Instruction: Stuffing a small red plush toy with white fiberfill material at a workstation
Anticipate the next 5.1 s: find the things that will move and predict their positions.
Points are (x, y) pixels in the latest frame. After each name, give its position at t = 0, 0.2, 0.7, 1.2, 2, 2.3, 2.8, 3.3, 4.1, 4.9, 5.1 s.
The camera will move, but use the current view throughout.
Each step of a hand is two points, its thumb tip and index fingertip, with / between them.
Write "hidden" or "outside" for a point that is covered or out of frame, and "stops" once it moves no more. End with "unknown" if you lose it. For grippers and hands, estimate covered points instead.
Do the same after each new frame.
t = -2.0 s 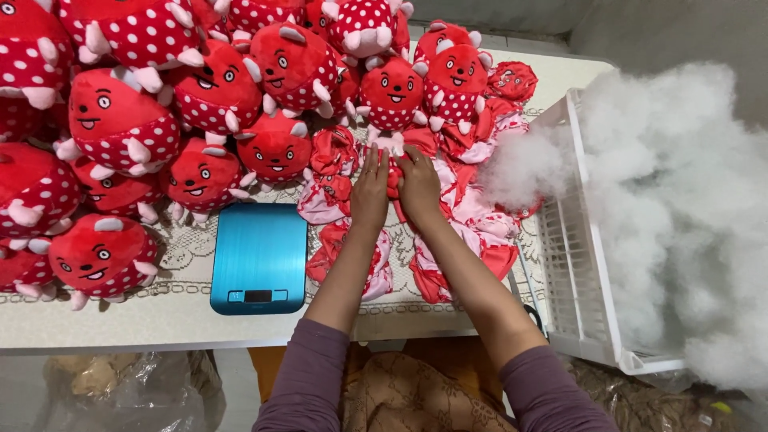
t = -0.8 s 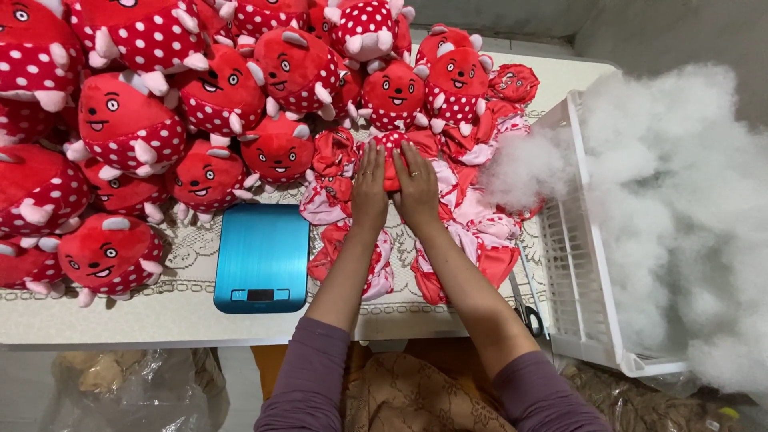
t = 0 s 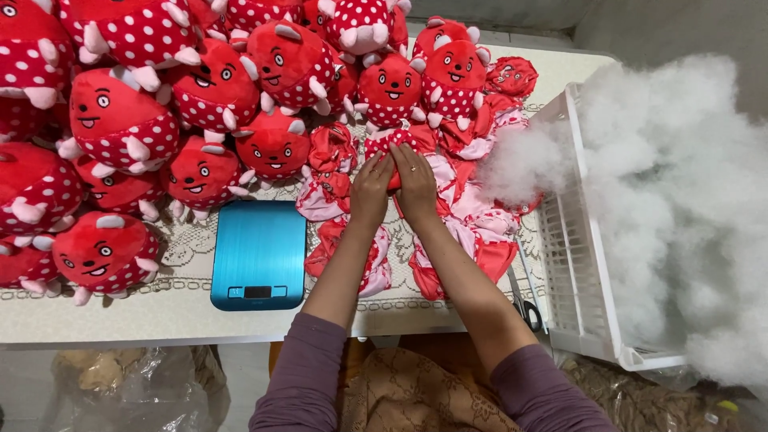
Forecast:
left hand: (387, 175)/(395, 159) (391, 177)/(399, 163) (391, 175)/(394, 166) (391, 170)/(393, 164) (380, 172)/(386, 149) (388, 170)/(395, 152) (379, 173)/(387, 159) (387, 177)/(389, 152) (386, 169)/(389, 166) stops
right hand: (401, 168)/(391, 145) (403, 168)/(396, 154) (402, 168)/(394, 152) (403, 173)/(393, 147) (404, 173)/(389, 154) (405, 170)/(397, 160) (402, 169)/(393, 162) (401, 172)/(392, 156) (399, 165)/(394, 150) (405, 170)/(393, 157) (406, 172)/(395, 158)

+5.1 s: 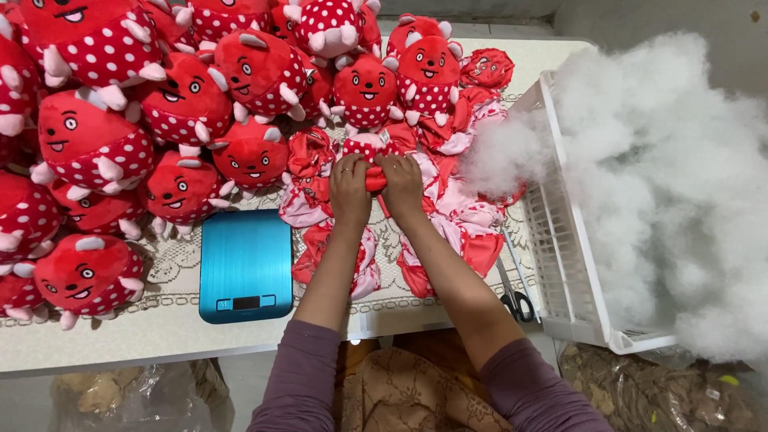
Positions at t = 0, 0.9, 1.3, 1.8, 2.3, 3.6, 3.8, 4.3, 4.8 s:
left hand: (367, 170)/(368, 169) (368, 171)/(373, 163) (364, 175)/(373, 166) (365, 173)/(371, 158) (373, 174)/(376, 170) (383, 183)/(388, 150) (401, 169)/(397, 155) (453, 172)/(463, 146) (439, 165)/(438, 159)
right hand: (389, 172)/(377, 158) (385, 170)/(374, 149) (386, 173)/(374, 158) (384, 172)/(370, 145) (382, 170)/(373, 152) (391, 186)/(394, 143) (458, 176)/(457, 136) (468, 167)/(459, 165) (478, 156)/(473, 150)

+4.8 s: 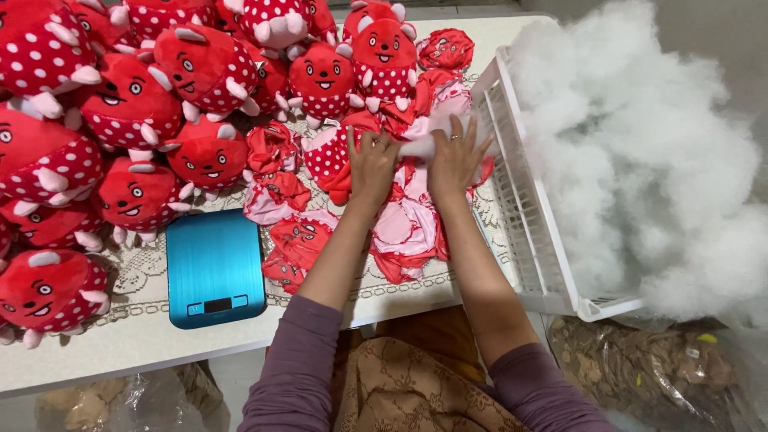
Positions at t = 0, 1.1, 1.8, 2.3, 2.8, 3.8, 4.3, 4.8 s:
small white fiberfill tuft: (415, 148) (360, 137) (356, 145) (342, 162) (343, 170) (344, 169) hidden hidden
large white fiberfill clump: (454, 125) (457, 143) stops
left hand: (400, 153)/(398, 147) (338, 164)/(324, 136) (340, 157)/(342, 145) (335, 168)/(327, 141) (330, 165)/(327, 136) (337, 164)/(332, 136) (344, 165)/(342, 144) (338, 178)/(339, 135)
right hand: (437, 141)/(433, 135) (359, 151)/(350, 140) (355, 162)/(350, 156) (349, 170)/(348, 167) (347, 175)/(348, 169) (349, 177)/(335, 157) (345, 152)/(331, 138) (347, 168)/(355, 155)

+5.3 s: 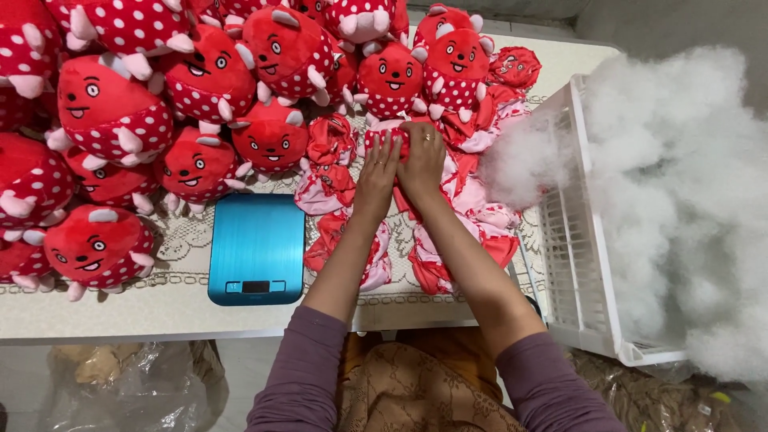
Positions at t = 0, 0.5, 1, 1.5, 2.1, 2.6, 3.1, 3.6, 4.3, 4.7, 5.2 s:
left hand: (385, 171)/(401, 138) (380, 172)/(385, 131) (381, 165)/(392, 141) (386, 162)/(394, 135) (386, 168)/(397, 140) (384, 170)/(400, 137) (373, 165)/(388, 132) (373, 164)/(382, 133) (397, 171)/(410, 153) (379, 168)/(383, 134) (387, 167)/(399, 142)
right hand: (396, 141)/(402, 128) (403, 175)/(396, 118) (401, 149)/(385, 118) (411, 174)/(399, 125) (409, 136)/(408, 129) (412, 159)/(402, 149) (409, 155)/(410, 137) (405, 163)/(412, 166) (420, 163)/(411, 161) (395, 170)/(406, 161) (414, 165)/(419, 165)

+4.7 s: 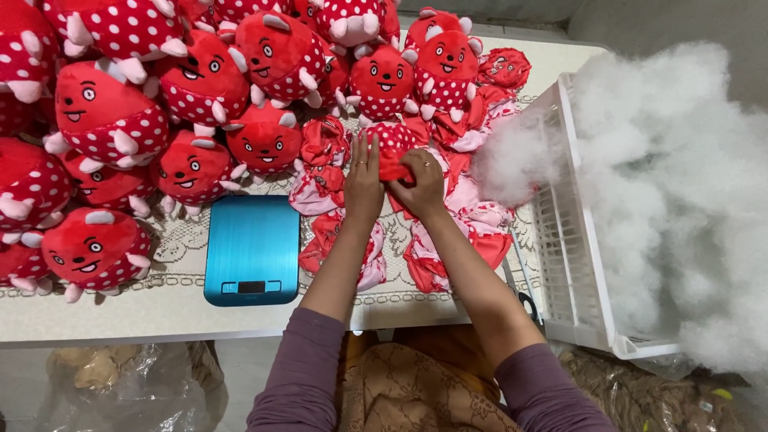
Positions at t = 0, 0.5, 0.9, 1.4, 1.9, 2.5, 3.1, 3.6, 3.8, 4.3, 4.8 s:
left hand: (374, 169)/(376, 135) (381, 168)/(393, 143) (390, 174)/(405, 153) (376, 169)/(382, 138) (386, 171)/(394, 152) (375, 169)/(383, 143) (384, 168)/(390, 148) (382, 169)/(391, 150) (384, 171)/(391, 152) (389, 171)/(387, 142) (375, 171)/(380, 137)
right hand: (389, 171)/(399, 161) (407, 165)/(413, 165) (407, 145)/(398, 129) (400, 163)/(388, 153) (397, 146)/(384, 133) (395, 155)/(385, 148) (388, 149)/(382, 126) (407, 168)/(388, 141) (395, 154)/(382, 131) (404, 162)/(399, 125) (389, 181)/(393, 141)

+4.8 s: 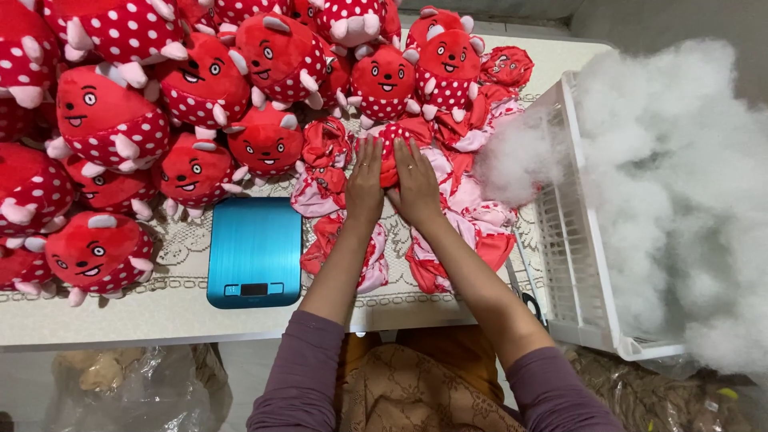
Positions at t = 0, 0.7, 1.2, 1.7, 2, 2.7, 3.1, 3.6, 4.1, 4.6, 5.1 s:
large white fiberfill clump: (520, 158) (520, 158) (520, 158) (520, 158) (520, 158) (526, 152) (512, 151) (483, 162) (494, 168) stops
left hand: (376, 172)/(381, 138) (384, 172)/(399, 148) (382, 170)/(396, 145) (377, 176)/(388, 155) (386, 179)/(389, 139) (450, 170)/(462, 137) (471, 172)/(472, 162) (450, 177)/(458, 146) (448, 167)/(453, 158) (428, 159)/(430, 157) (431, 159)/(434, 157)
right hand: (390, 182)/(394, 142) (410, 159)/(406, 161) (406, 161)/(396, 138) (403, 163)/(390, 138) (407, 168)/(394, 139) (485, 171)/(482, 140) (478, 168)/(478, 155) (454, 177)/(469, 164) (459, 167)/(457, 130) (464, 172)/(477, 156) (450, 168)/(450, 145)

